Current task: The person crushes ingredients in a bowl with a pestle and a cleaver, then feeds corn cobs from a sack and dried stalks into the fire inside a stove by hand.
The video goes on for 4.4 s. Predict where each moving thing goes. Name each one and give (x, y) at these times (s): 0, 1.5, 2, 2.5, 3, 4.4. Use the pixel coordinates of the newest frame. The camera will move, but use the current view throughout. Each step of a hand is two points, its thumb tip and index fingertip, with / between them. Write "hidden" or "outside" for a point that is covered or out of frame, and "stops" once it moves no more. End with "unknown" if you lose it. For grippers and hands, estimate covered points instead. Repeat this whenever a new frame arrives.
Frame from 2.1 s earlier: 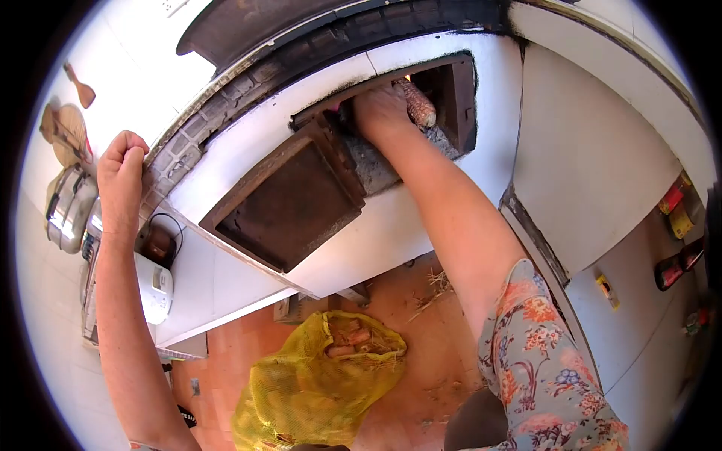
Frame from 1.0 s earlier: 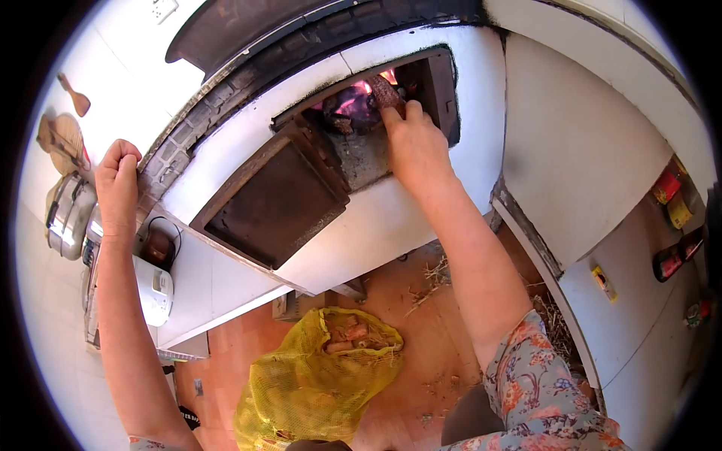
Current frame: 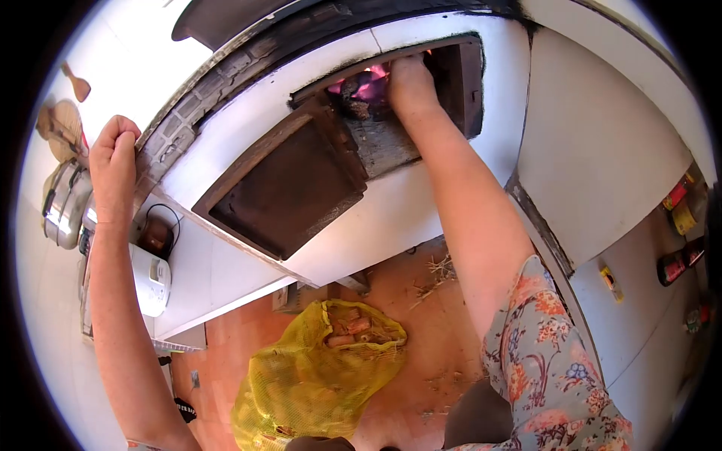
yellow mesh sack: (314, 374) hidden hidden (311, 384) (311, 376) (333, 365)

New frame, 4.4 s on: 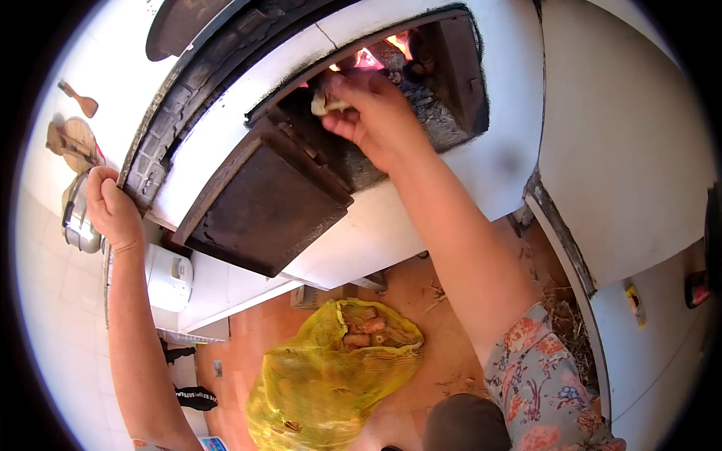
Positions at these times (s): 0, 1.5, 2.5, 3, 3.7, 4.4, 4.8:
left hand: (107, 180)/(115, 176) (107, 178)/(115, 177) (108, 180)/(116, 177) (107, 180)/(115, 178) (102, 194)/(104, 181) (119, 223)/(121, 206) (119, 208)/(118, 192)
right hand: (342, 77)/(342, 75) (354, 92)/(351, 69) (324, 80)/(338, 61) (339, 102)/(332, 82) (397, 350)/(394, 349) (365, 401)/(361, 402) (371, 375)/(371, 375)

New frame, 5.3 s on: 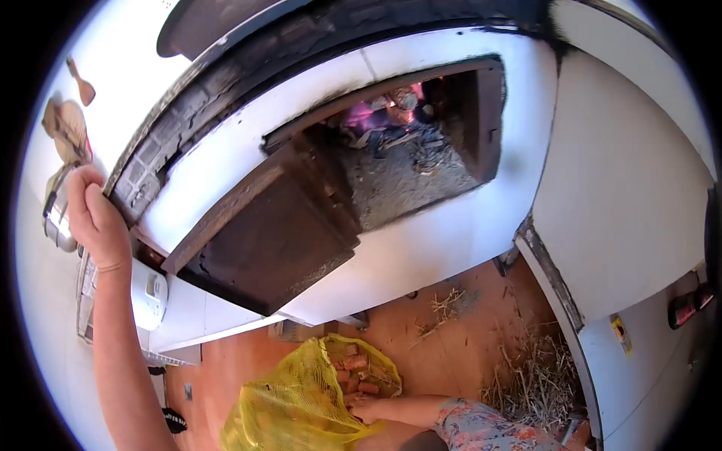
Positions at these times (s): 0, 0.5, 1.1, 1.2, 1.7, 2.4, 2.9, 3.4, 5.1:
yellow mesh sack: (302, 401) (307, 422) stops
orange corn cob: hidden (393, 383) (458, 307) (453, 281) (389, 127) hidden hidden hidden hidden
left hand: (90, 184)/(98, 180) (90, 182)/(98, 180) (93, 180)/(99, 174) (93, 180)/(100, 174) (92, 181)/(99, 176) (93, 180)/(100, 177) (92, 182)/(100, 177) (92, 181)/(101, 177) (102, 214)/(109, 214)
right hand: (350, 418)/(339, 411) (422, 378)/(422, 374) (523, 371)/(488, 310) (510, 348)/(484, 276) (410, 100)/(417, 94) (386, 81)/(395, 73) (394, 75)/(393, 74) (386, 99)/(403, 78) (356, 407)/(344, 400)

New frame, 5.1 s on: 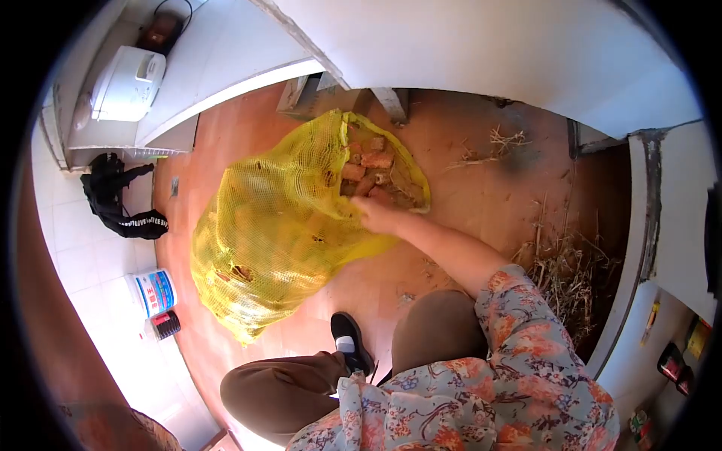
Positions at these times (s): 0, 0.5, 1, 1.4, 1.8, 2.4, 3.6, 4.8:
yellow mesh sack: (293, 220) (290, 223) (297, 210) (303, 208) (308, 212) (330, 253) stops
right hand: (362, 219)/(350, 205) (347, 248)/(344, 253) (385, 226)/(384, 219) (404, 220)/(405, 215) (420, 212)/(423, 200) (651, 252)/(645, 210) unknown

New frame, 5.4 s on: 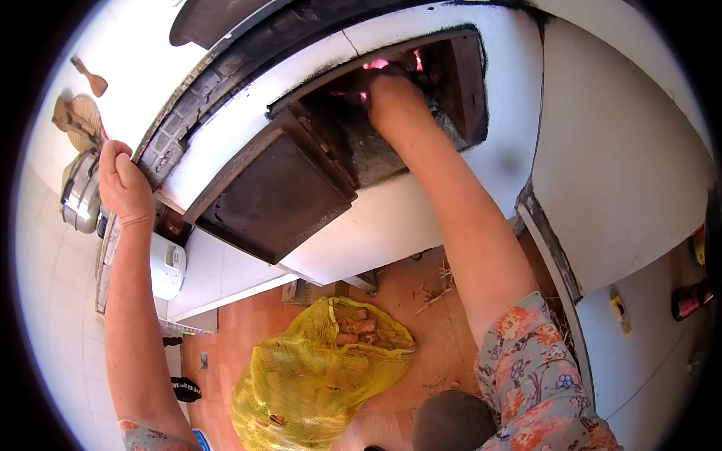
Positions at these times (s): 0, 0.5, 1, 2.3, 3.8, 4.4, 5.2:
right hand: (377, 101)/(366, 87) (382, 98)/(374, 84) (385, 101)/(396, 80) (349, 78)/(346, 71) (411, 360)/(409, 356) (377, 376)/(372, 352) (369, 401)/(365, 401)

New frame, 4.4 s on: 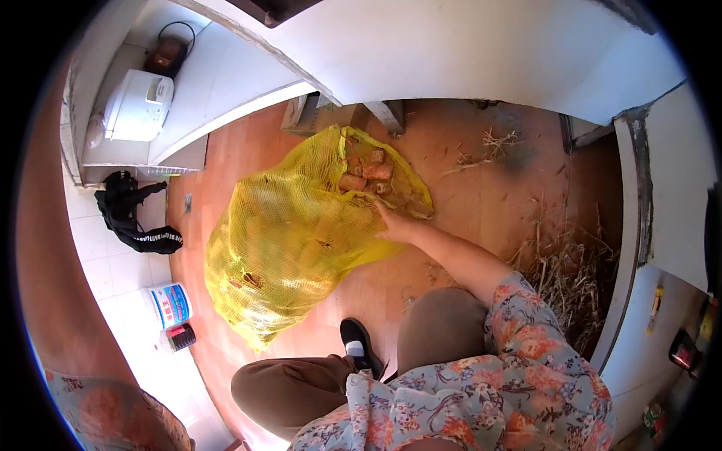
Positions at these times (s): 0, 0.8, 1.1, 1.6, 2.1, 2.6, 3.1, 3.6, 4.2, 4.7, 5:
yellow mesh sack: (302, 233) (300, 229) (297, 229) (296, 223) (307, 209) (332, 236) stops
long orange corn cob: hidden hidden hidden hidden hidden (463, 191) (480, 169) (466, 210) (480, 219) (583, 142) (665, 112)
right hand: (382, 239)/(382, 207) (364, 268)/(359, 267) (352, 245)/(340, 234) (338, 225)/(340, 221) (369, 221)/(362, 216) (482, 168)/(479, 169) (476, 169)/(491, 167) (471, 230)/(474, 210) (490, 237)/(494, 224) (621, 231)/(615, 191) (697, 224)/(696, 180)

